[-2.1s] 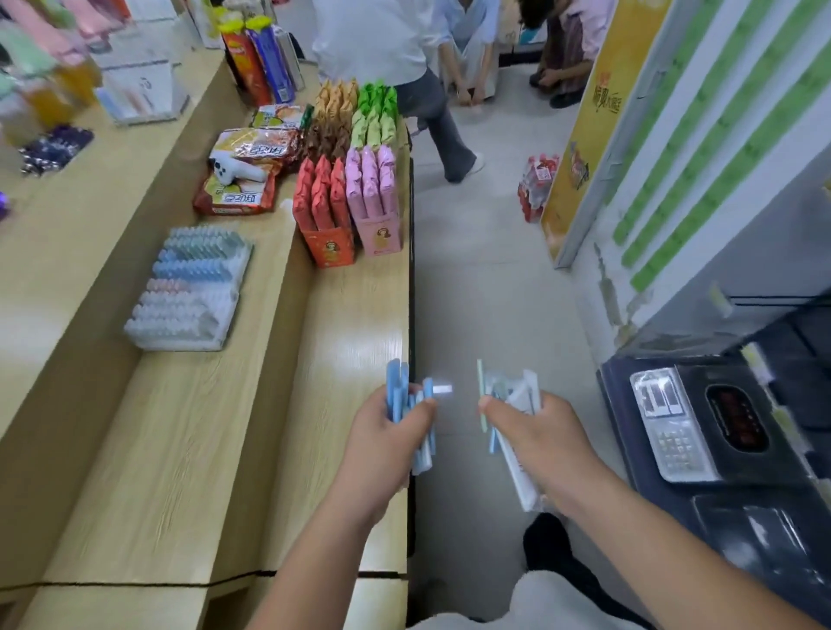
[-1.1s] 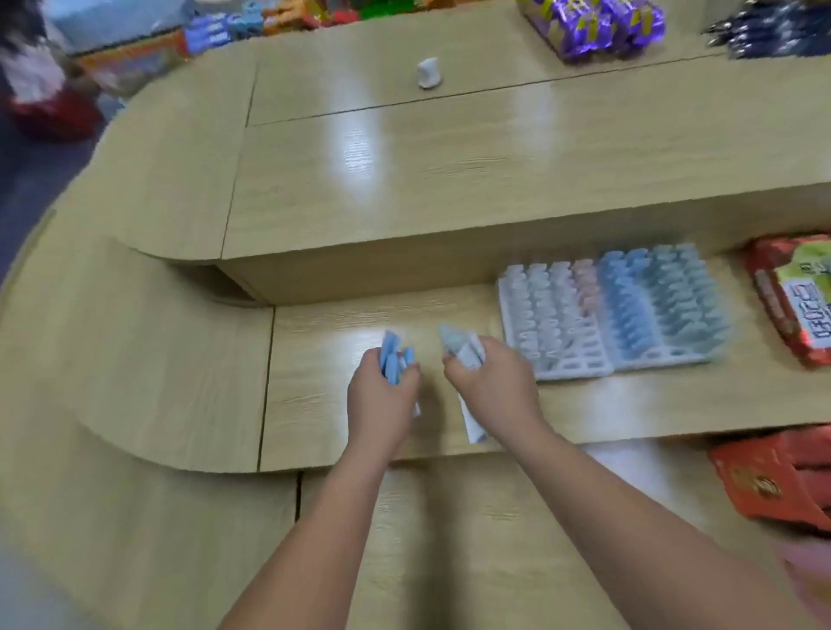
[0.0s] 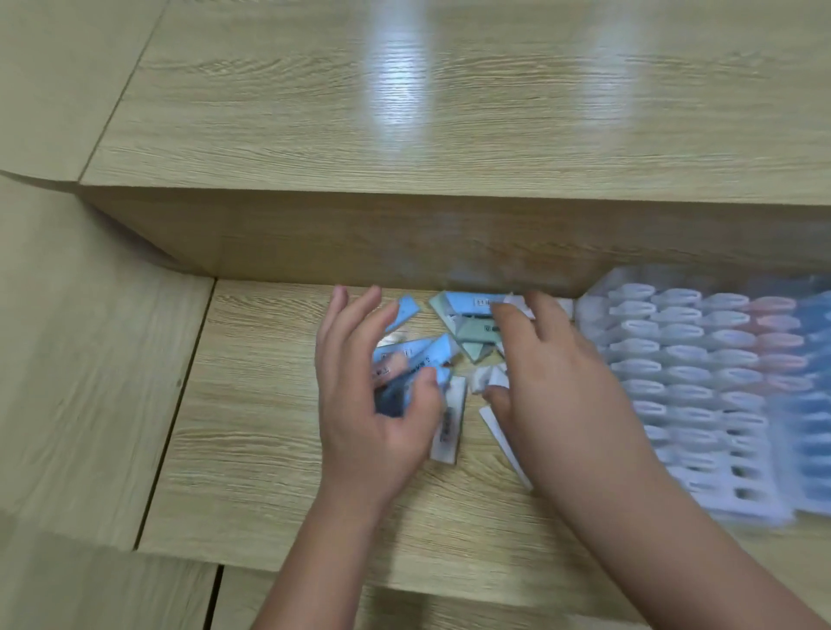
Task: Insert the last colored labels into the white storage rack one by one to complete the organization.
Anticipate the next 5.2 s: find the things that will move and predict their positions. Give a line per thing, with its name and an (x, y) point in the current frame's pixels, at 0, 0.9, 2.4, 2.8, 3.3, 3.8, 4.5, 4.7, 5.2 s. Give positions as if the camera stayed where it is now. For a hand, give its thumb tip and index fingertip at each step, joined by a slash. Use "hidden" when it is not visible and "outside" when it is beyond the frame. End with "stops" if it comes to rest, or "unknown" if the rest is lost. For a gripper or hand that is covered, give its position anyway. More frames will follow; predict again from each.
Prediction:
blue label: hidden (432, 324) outside outside outside outside hidden hidden hidden
blue label: hidden (484, 333) outside outside outside outside hidden hidden hidden
green label: hidden hidden (419, 406) (419, 406) (419, 406) (419, 406) (419, 406) (410, 402) (388, 393)
pink label: (388, 369) hidden (345, 362) stops
green label: (480, 331) hidden (501, 332) stops
left hand: (420, 361)/(395, 310) (409, 336)/(410, 334) outside outside outside outside (792, 343)/(816, 308) (497, 387)/(514, 364) (371, 418)/(363, 410)
right hand: (495, 389)/(495, 307) (489, 339)/(489, 319) outside outside outside outside outside/(824, 354) (616, 421)/(592, 386) (396, 434)/(427, 365)

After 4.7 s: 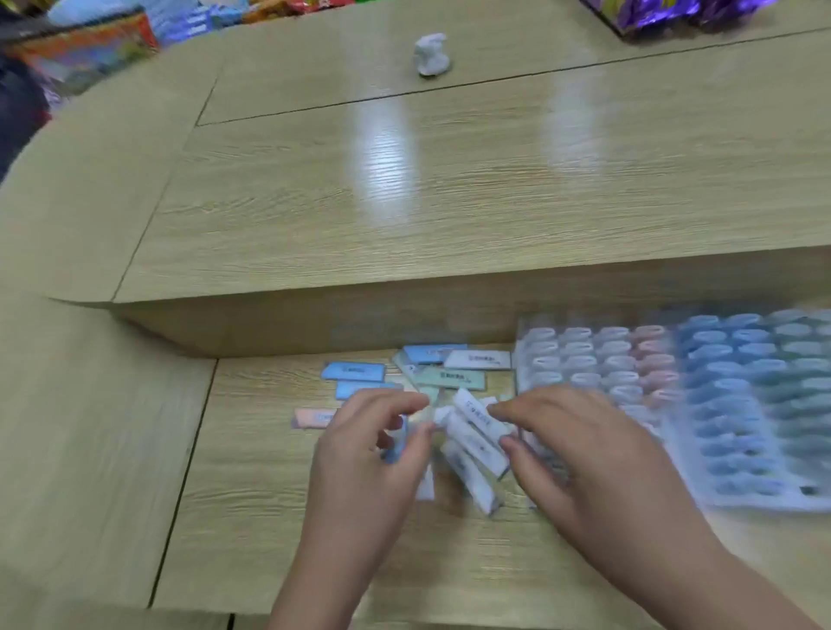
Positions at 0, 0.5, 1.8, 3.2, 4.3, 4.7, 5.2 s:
green label: (372, 448) (357, 443) (738, 388) outside outside hidden hidden
blue label: (395, 439) (386, 433) outside (827, 390) hidden hidden hidden
green label: (449, 378) (449, 378) (449, 378) (449, 378) (449, 378) (449, 378) (422, 378)
left hand: (428, 425)/(435, 404) (342, 466)/(334, 459) (702, 381)/(719, 358) outside (822, 424)/(814, 393) (448, 429)/(446, 410) (323, 434)/(313, 405)
right hand: (509, 440)/(494, 414) (363, 478)/(388, 414) outside outside outside (537, 454)/(527, 429) (441, 382)/(437, 375)

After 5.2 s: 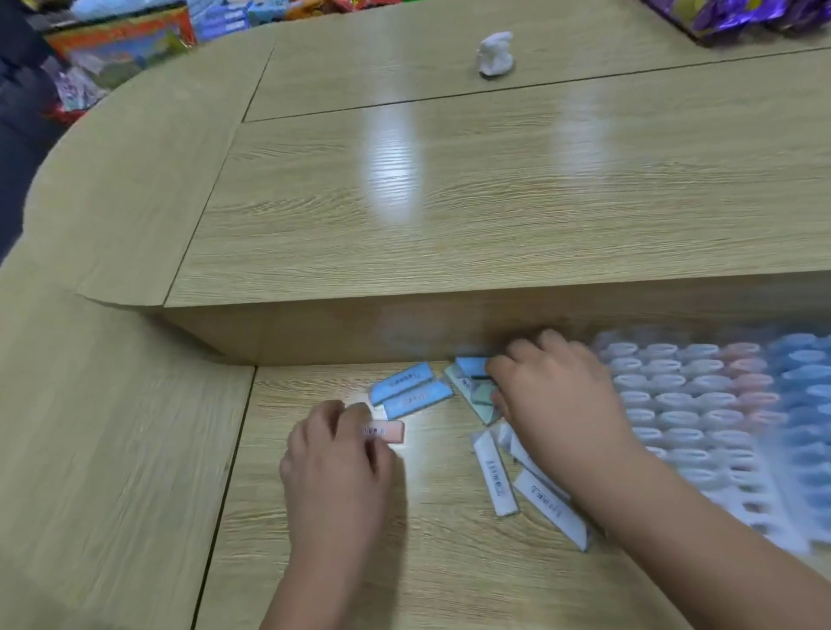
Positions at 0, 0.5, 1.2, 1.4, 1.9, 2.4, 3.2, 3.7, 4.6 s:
pink label: (377, 431) (374, 420) outside outside (805, 427) hidden hidden hidden hidden
green label: (484, 392) (461, 388) outside outside outside outside outside outside hidden
left hand: (378, 450)/(366, 418) (383, 415)/(377, 423) (824, 399)/outside (824, 415)/outside (768, 435)/(779, 422) (792, 474)/(755, 427) outside/(830, 427) outside/(830, 427) (481, 483)/(466, 433)
right hand: (507, 397)/(502, 390) (466, 390)/(448, 366) outside outside outside outside outside outside (611, 471)/(589, 427)

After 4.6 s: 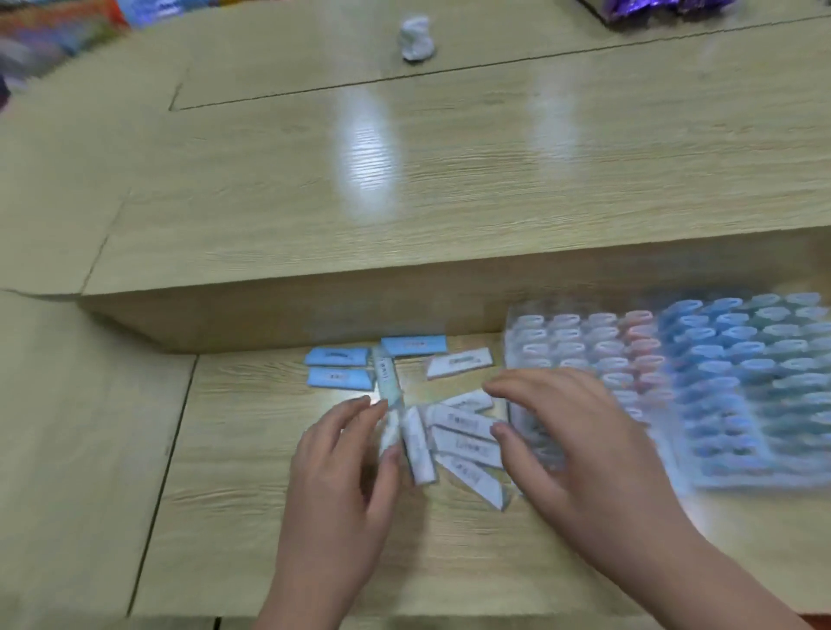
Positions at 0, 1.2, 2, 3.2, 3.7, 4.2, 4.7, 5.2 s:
blue label: (340, 378) (378, 375) (793, 368) (761, 375) (753, 371) hidden hidden hidden
green label: (386, 375) (480, 353) outside hidden hidden hidden hidden hidden
blue label: (336, 356) (336, 356) (336, 356) (336, 356) (336, 356) (336, 356) (336, 356) (311, 378)
left hand: (392, 449)/(385, 406) (389, 389)/(394, 346) (797, 386)/(806, 368) (786, 383)/(775, 371) (741, 402)/(722, 368) (549, 371)/(554, 344) (321, 417)/(297, 384) (313, 378)/(305, 375)
right hand: (498, 430)/(483, 392) (515, 357)/(498, 341) outside (788, 381)/(770, 367) (780, 397)/(772, 390) (707, 372)/(675, 352) (404, 414)/(410, 380) (382, 407)/(396, 393)

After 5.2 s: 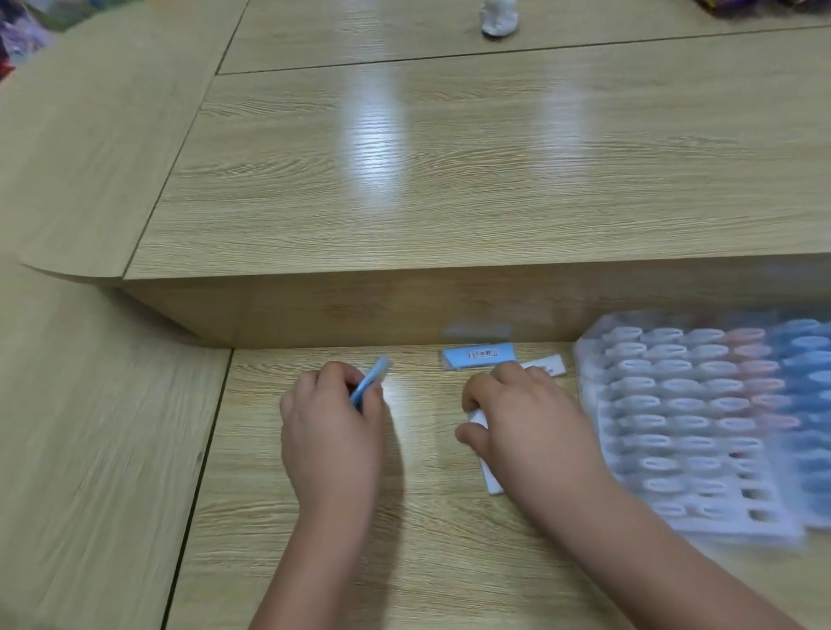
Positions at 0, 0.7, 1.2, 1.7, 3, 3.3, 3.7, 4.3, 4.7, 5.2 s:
blue label: (367, 382) (700, 388) (725, 404) (725, 410) outside outside outside outside hidden hidden
white label: (486, 452) outside (771, 481) (746, 484) hidden hidden hidden hidden hidden hidden
left hand: (372, 382)/(363, 378) (685, 397)/(690, 342) (708, 408)/(726, 376) (709, 415)/(739, 382) outside/(829, 410) outside outside outside outside/(815, 370) (513, 470)/(521, 436)
right hand: (450, 418)/(464, 403) outside (814, 495)/(811, 491) (785, 503)/(767, 488) outside outside outside outside outside (557, 554)/(549, 501)

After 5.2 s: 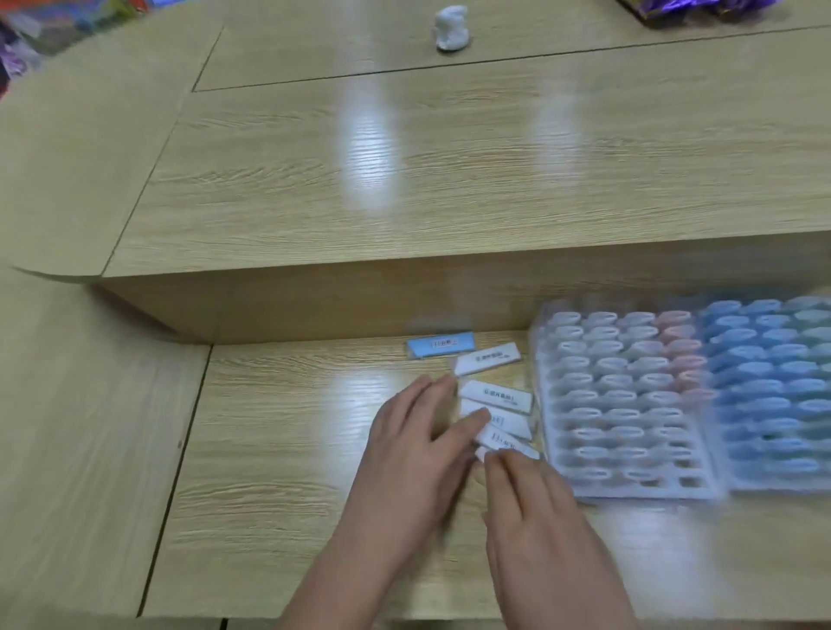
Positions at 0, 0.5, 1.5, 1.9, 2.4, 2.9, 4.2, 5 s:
white label: (482, 455) (345, 411) (672, 412) (681, 484) (656, 470) (663, 461) hidden hidden
white label: (509, 443) (411, 429) (783, 430) (762, 454) (754, 475) (711, 468) hidden hidden
blue label: (440, 344) (440, 344) (440, 344) (440, 344) (440, 344) (440, 344) (437, 342) (347, 383)
white label: (499, 420) (499, 420) (499, 420) (499, 420) (499, 420) (499, 420) hidden (411, 388)
left hand: (466, 448)/(475, 417) (309, 430)/(316, 413) (676, 424)/(677, 412) (701, 482)/(687, 478) (655, 479)/(661, 464) (662, 464)/(673, 447) (422, 398)/(437, 357) (331, 401)/(326, 368)
right hand: (506, 523)/(499, 476) (444, 469)/(418, 423) (830, 434)/outside (810, 453)/(787, 436) (785, 480)/(759, 466) (753, 485)/(710, 464) (471, 412)/(474, 369) (405, 394)/(401, 378)

